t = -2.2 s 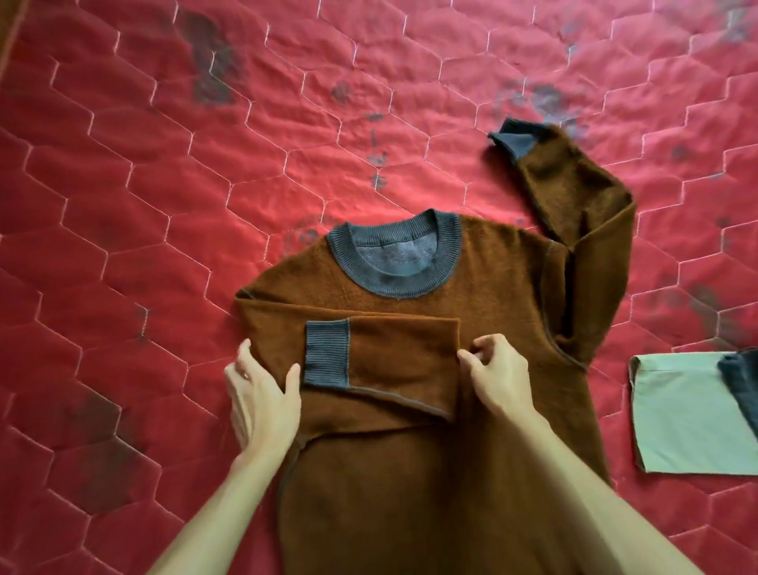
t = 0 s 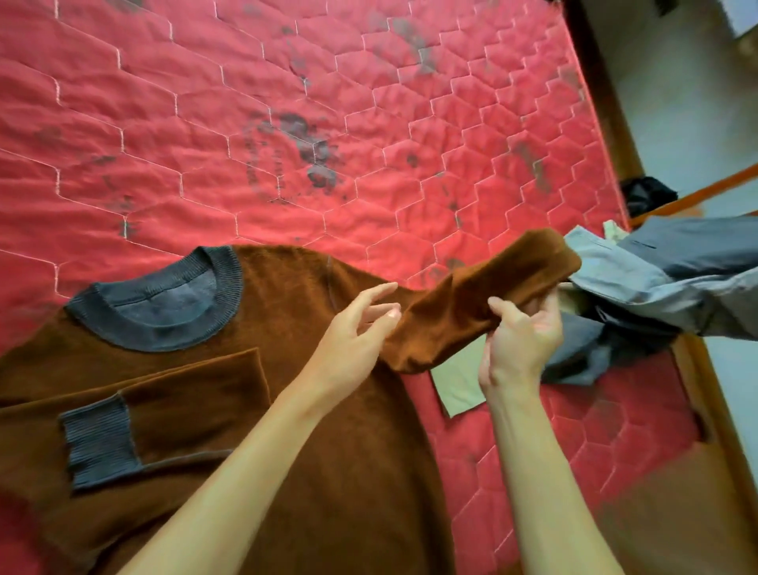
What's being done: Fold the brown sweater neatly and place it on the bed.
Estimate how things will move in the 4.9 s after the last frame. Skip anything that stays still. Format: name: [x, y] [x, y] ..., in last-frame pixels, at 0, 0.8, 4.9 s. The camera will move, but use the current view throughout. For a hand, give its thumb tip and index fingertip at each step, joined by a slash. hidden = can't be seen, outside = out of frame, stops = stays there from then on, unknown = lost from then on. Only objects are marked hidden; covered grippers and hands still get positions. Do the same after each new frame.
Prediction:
brown sweater: [237, 439] [238, 446] [272, 484]
left hand: [400, 308]/[404, 278] [46, 434]/[46, 433] outside
right hand: [485, 301]/[512, 267] [172, 466]/[163, 431] outside/[440, 573]

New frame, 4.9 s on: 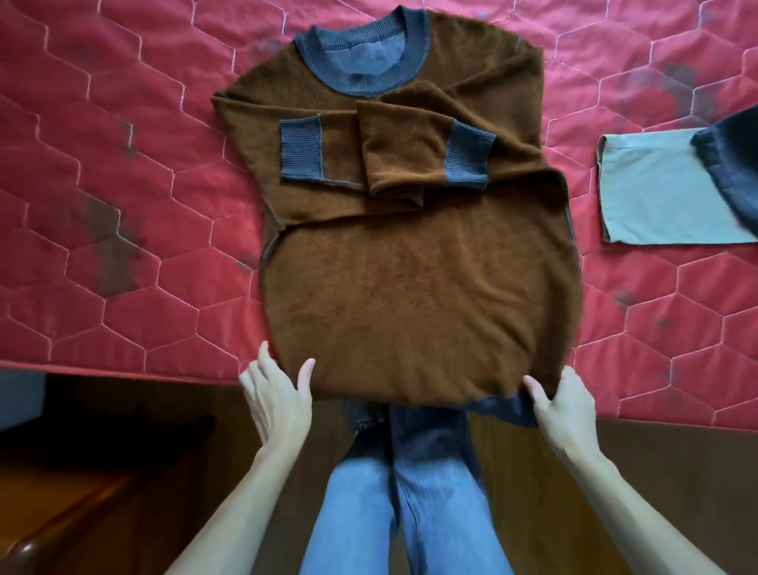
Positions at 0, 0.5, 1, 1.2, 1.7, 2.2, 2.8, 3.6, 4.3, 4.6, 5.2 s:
brown sweater: [409, 231] [406, 242] [391, 148] [395, 116] [394, 133] [368, 89] [381, 127] [386, 152] [397, 141] [382, 119] [309, 111]
left hand: [312, 362]/[272, 357] [315, 394]/[297, 386] [232, 150]/[236, 140] [210, 52]/[216, 48] [293, 142]/[256, 132] [294, 133]/[272, 121] [269, 180]/[245, 192] [271, 149]/[244, 126] [252, 92]/[220, 79] [315, 87]/[322, 86] [259, 148]/[253, 146]
right hand: [529, 381]/[549, 379] [543, 392]/[548, 394] [576, 107]/[580, 90] outside [502, 120]/[522, 129] [437, 67]/[440, 55] [533, 117]/[542, 143] [502, 106]/[510, 76] [496, 99]/[514, 113] [453, 74]/[464, 77] [278, 140]/[259, 124]

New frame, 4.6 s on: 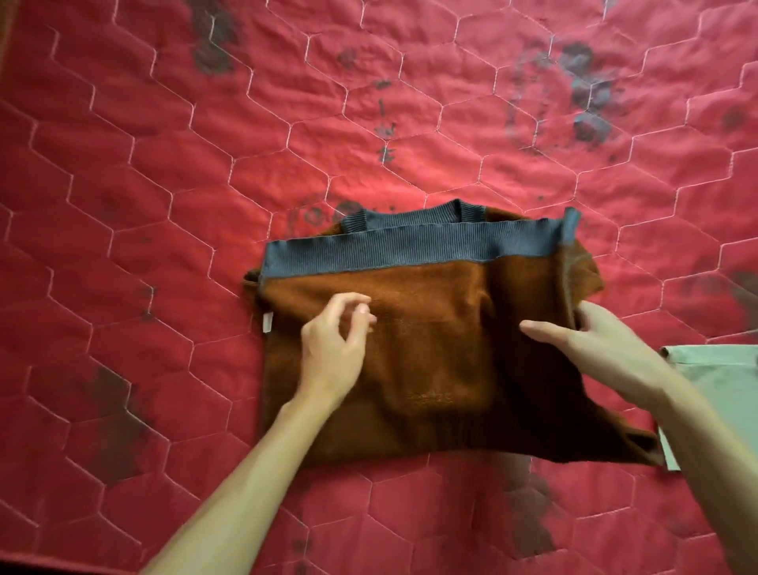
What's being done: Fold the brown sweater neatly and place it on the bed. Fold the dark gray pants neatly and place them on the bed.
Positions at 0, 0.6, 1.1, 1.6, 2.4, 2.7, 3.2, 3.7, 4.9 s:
brown sweater: [432, 344] [350, 317] [320, 333] [328, 322] [332, 325] [327, 361] [370, 323] stops
left hand: [362, 306]/[368, 301] [292, 351]/[284, 339] [240, 335]/[237, 335] [323, 330]/[320, 287] [295, 390]/[284, 341] [389, 565]/[369, 468] unknown
right hand: [520, 327]/[531, 328] [318, 381]/[297, 348] [324, 379]/[345, 323] [351, 355]/[360, 306] [429, 402]/[447, 359] outside/[684, 574] unknown

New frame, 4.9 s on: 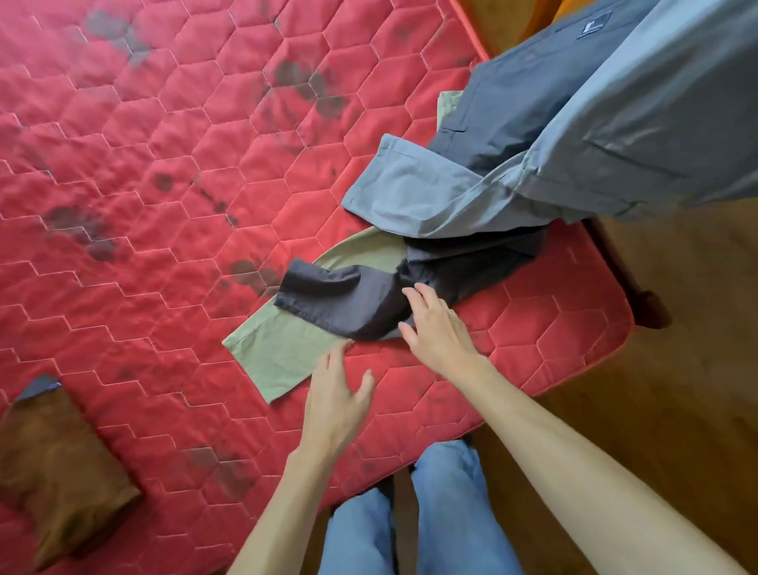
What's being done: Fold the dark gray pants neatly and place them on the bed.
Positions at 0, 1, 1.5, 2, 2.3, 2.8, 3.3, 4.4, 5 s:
dark gray pants: [432, 270] [442, 279] [375, 306] [269, 382] [327, 413] [314, 284] hidden outside hidden
left hand: [368, 370]/[351, 339] [315, 393]/[316, 392] [248, 427]/[253, 407] outside outside/[199, 452] unknown
right hand: [402, 325]/[408, 289] [345, 333]/[362, 348] [276, 547]/[282, 510] [278, 411]/[292, 422] unknown

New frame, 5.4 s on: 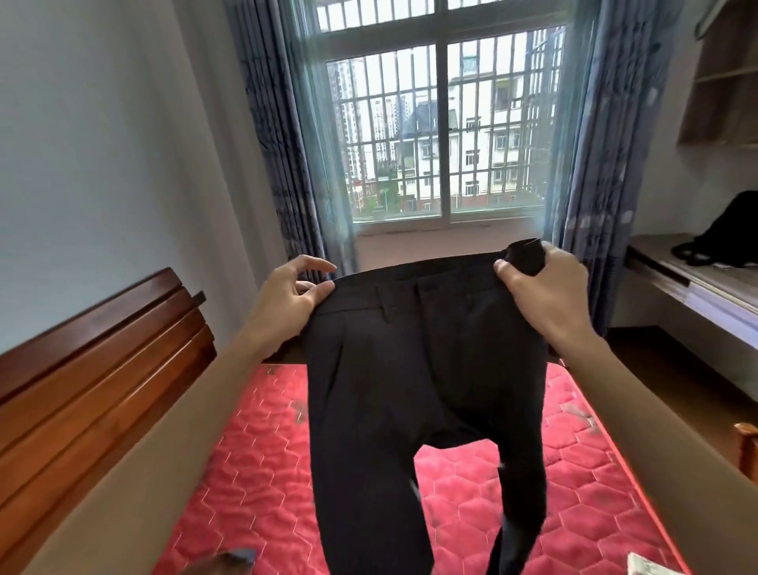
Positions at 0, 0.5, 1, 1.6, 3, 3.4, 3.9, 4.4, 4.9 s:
dark gray pants: [426, 391] [443, 431] [398, 428] [390, 419] [238, 286] [298, 471] outside outside outside
left hand: [333, 283]/[338, 270] [372, 288]/[396, 276] [353, 260]/[329, 261] [364, 315]/[356, 302] [199, 202]/[181, 168] [276, 458]/[275, 439] outside outside outside
right hand: [500, 258]/[509, 258] [380, 280]/[400, 286] [413, 311]/[412, 289] [442, 291]/[432, 298] [300, 182]/[296, 175] [372, 443]/[366, 445] outside outside outside

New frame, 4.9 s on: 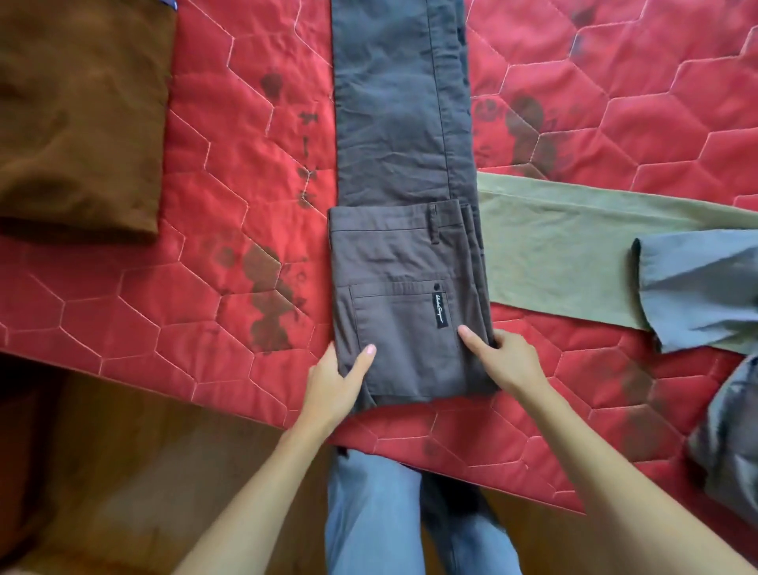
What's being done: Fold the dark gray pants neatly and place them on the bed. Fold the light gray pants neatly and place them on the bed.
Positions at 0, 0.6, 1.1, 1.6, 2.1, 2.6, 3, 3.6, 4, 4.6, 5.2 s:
dark gray pants: [405, 255] [412, 359] [419, 366] [399, 245] [400, 335] [404, 468] [363, 344] [364, 330] [368, 325] [377, 310] [430, 294]
left hand: [371, 349]/[361, 339] [352, 457]/[336, 494] [271, 365]/[308, 361] [324, 253]/[303, 259] [368, 365]/[326, 358] [337, 493]/[296, 437] [283, 319]/[278, 318] [346, 308]/[336, 264] [315, 297]/[275, 286] [431, 278]/[425, 239] [622, 324]/[632, 278]
right hand: [462, 325]/[469, 346] [485, 451]/[513, 493] [527, 372]/[520, 370] [447, 254]/[475, 254] [459, 369]/[476, 396] [496, 486]/[489, 469] [416, 287]/[432, 252] [383, 318]/[384, 268] [422, 321]/[447, 291] [513, 325]/[523, 294] [706, 378]/[733, 360]

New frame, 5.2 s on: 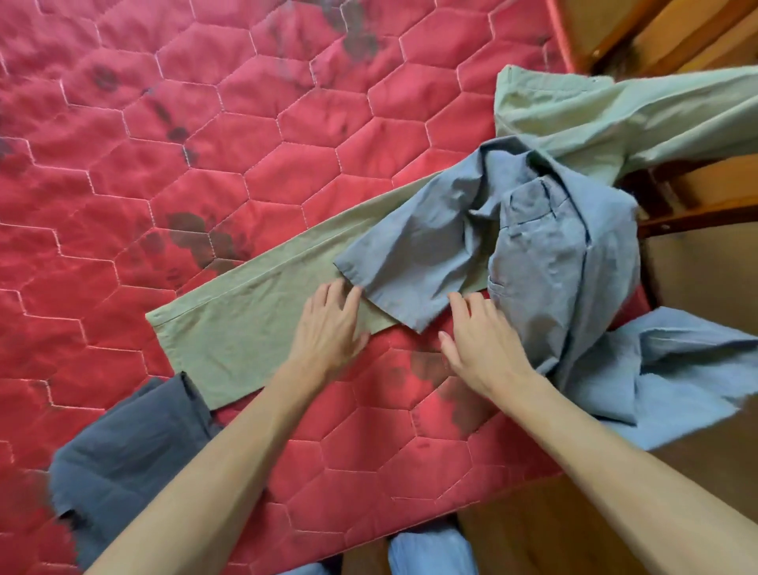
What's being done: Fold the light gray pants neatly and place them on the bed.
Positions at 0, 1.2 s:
light gray pants: [551, 267] [652, 270]
left hand: [364, 337]/[352, 293] [539, 295]/[530, 303]
right hand: [445, 341]/[456, 312] [588, 456]/[575, 412]

